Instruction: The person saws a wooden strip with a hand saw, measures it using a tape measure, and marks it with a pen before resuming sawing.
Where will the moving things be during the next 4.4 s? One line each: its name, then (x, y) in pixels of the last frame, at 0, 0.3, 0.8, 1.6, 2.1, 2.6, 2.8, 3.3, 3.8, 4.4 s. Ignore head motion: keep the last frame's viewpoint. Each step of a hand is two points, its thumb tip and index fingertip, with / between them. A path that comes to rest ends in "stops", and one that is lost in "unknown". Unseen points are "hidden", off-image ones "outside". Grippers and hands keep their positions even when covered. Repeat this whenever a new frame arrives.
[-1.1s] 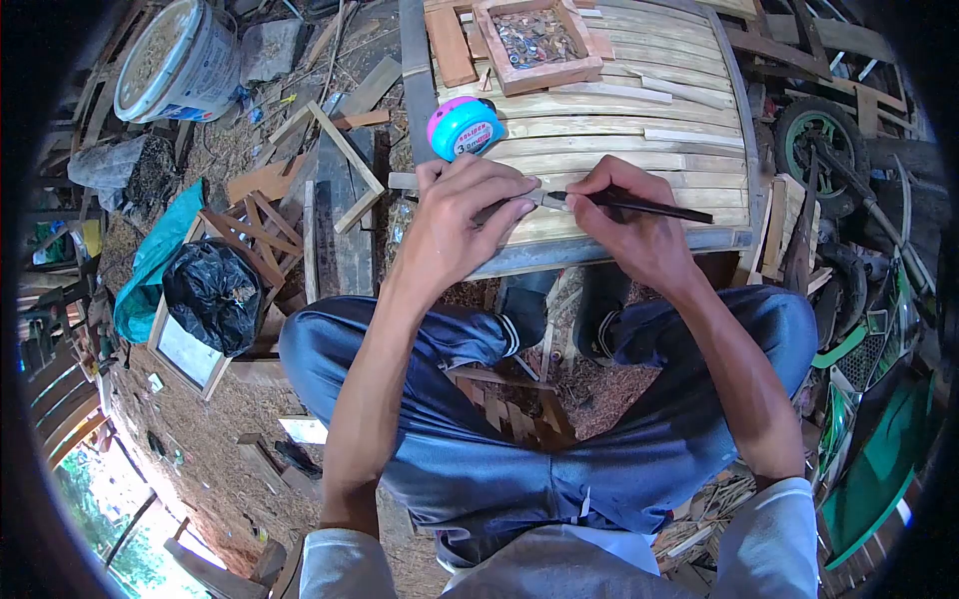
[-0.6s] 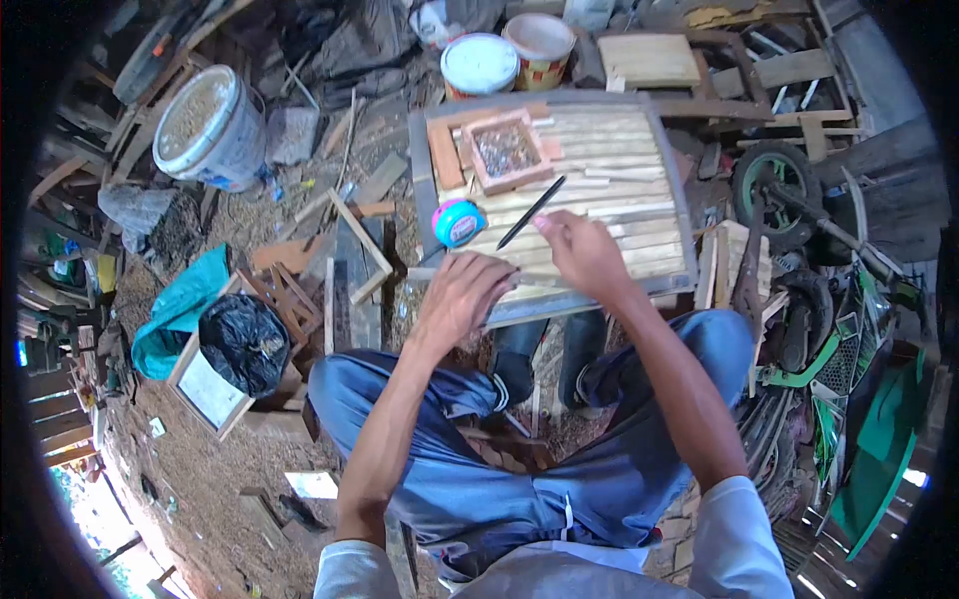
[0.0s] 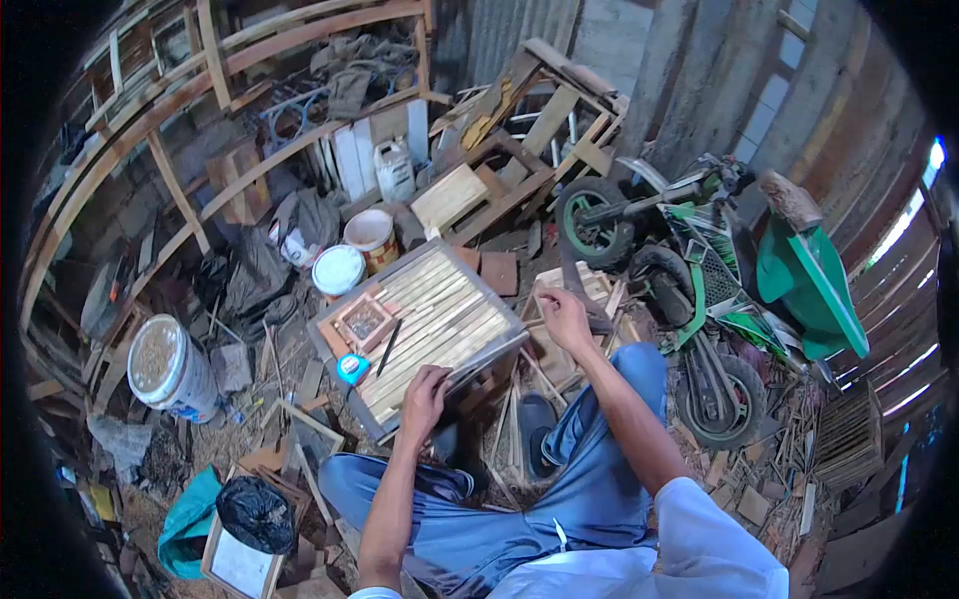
thin wooden strip: (462, 371) (500, 346) (521, 311) (514, 307) (519, 304) (517, 305) (519, 306) stops
hand saw: (580, 295) (573, 284) (571, 287) (533, 324) (531, 335) (528, 336) (532, 353) (530, 357) (533, 362) (522, 339)
left hand: (447, 382)/(448, 371) (490, 361)/(488, 348) (504, 321)/(498, 311) (505, 313)/(500, 309) stops
right hand: (543, 299)/(542, 294) (577, 313)/(581, 301) (565, 314)/(576, 308) (548, 338)/(553, 354) (543, 348)/(549, 371) (537, 355)/(545, 375) (540, 368)/(545, 382) (541, 376)/(543, 384) (543, 380)/(545, 387) (536, 359)/(538, 370)

